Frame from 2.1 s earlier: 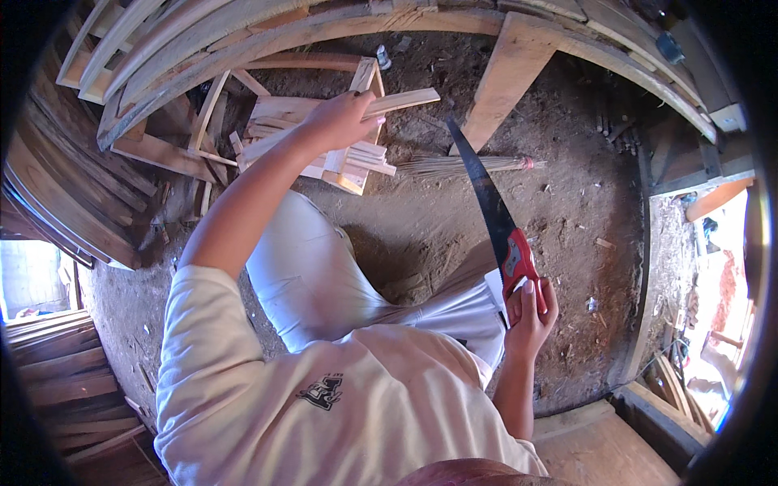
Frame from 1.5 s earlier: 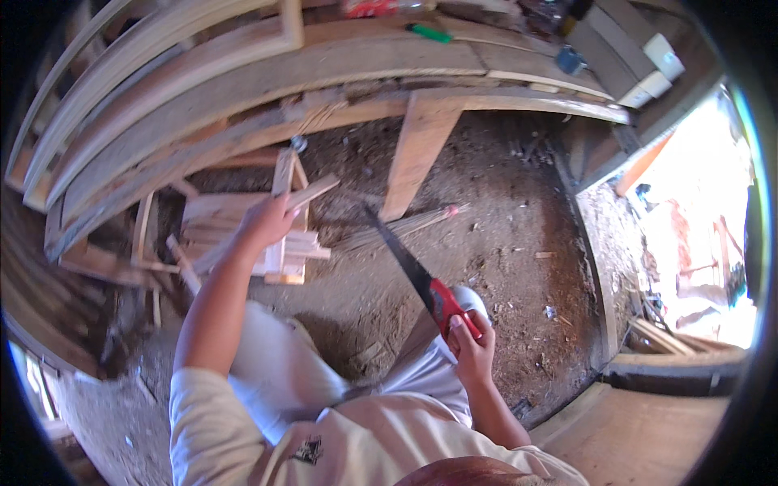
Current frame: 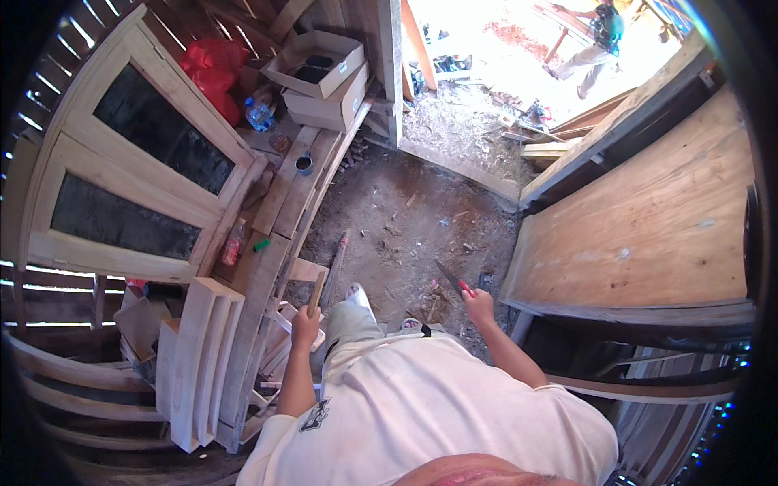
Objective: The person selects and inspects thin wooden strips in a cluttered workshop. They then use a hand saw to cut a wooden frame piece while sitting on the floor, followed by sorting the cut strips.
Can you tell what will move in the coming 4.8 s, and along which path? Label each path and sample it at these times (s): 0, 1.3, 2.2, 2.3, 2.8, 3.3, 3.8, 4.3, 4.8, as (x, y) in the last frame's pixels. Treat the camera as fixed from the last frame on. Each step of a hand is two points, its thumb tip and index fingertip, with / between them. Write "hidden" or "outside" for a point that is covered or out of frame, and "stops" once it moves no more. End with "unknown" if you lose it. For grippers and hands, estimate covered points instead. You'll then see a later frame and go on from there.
hand saw with red handle: (455, 281) (449, 190) (225, 263) (213, 279) (153, 342) (135, 362) (138, 363) (156, 390) hidden
thin wooden strip: (316, 295) (349, 226) (380, 382) (374, 391) (429, 389) (434, 347) (430, 357) (398, 437) (343, 453)
left hand: (319, 308)/(313, 309) (346, 240)/(339, 248) (387, 382)/(398, 385) (384, 390)/(396, 389) (433, 386)/(442, 379) (440, 338)/(443, 327) (436, 349)/(440, 337) (399, 433)/(413, 432) (331, 455)/(333, 446)
right hand: (466, 289)/(470, 299) (495, 187)/(501, 198) (264, 209)/(277, 221) (233, 236)/(246, 246) (149, 320)/(159, 318) (158, 382)/(155, 375) (164, 387)/(157, 379) (251, 408)/(245, 408) (339, 377)/(337, 366)

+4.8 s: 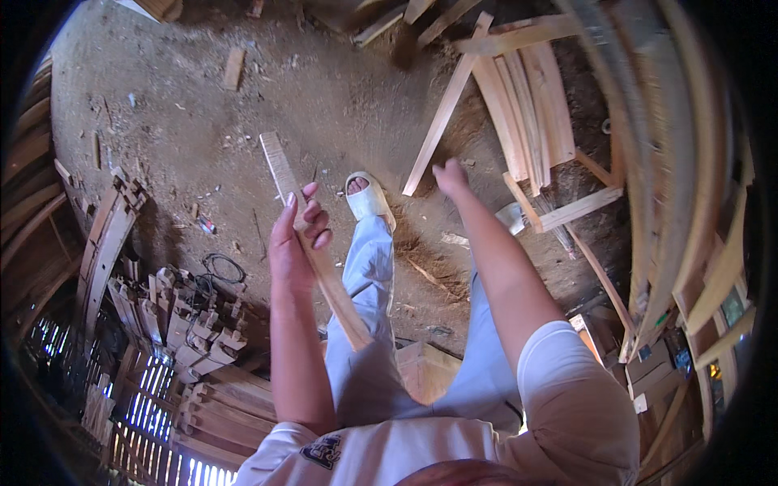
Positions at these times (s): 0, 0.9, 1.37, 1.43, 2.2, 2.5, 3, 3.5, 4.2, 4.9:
thin wooden strip: (312, 245) (428, 237) (431, 226) (431, 226) (428, 223) (418, 219) (407, 228) (404, 221) (409, 224) (411, 224)
long thin wooden strips: (447, 103) (456, 197) (443, 208) (443, 207) (436, 204) (426, 214) (417, 226) stops
flat pale wooden slat: hidden hidden hidden hidden hidden hidden hidden (419, 217) (551, 131) (555, 134)
left hand: (299, 198)/(323, 194) (438, 212)/(434, 222) (451, 222)/(439, 220) (450, 220)/(438, 219) (436, 211)/(436, 209) (420, 198)/(424, 202) (401, 197)/(411, 201) (399, 198)/(407, 201) (407, 202)/(412, 211) (409, 205)/(414, 214)
right hand: (435, 167)/(450, 166) (449, 232)/(450, 223) (430, 250)/(430, 231) (431, 250)/(429, 231) (432, 236)/(422, 225) (429, 225)/(420, 218) (424, 229)/(416, 215) (425, 225)/(420, 210) (548, 160)/(560, 136) (554, 153)/(563, 130)

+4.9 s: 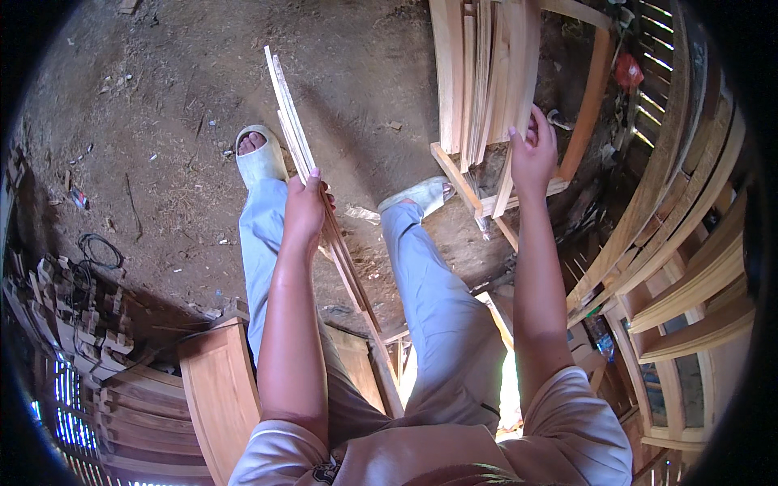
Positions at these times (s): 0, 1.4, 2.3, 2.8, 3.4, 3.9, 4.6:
flat pale wooden slat: (520, 109) (516, 101) (506, 164) (492, 155) (448, 151) (477, 148) (466, 47)
left hand: (315, 170)/(320, 181) (320, 172)/(323, 183) (324, 168)/(327, 182) (322, 167)/(325, 179) (322, 167)/(324, 180) (322, 169)/(324, 182) (332, 172)/(331, 182)
right hand: (514, 130)/(532, 107) (505, 129)/(526, 107) (524, 122)/(507, 115) (517, 111)/(500, 102) (438, 195)/(424, 183) (486, 137)/(478, 132) (457, 60)/(468, 52)

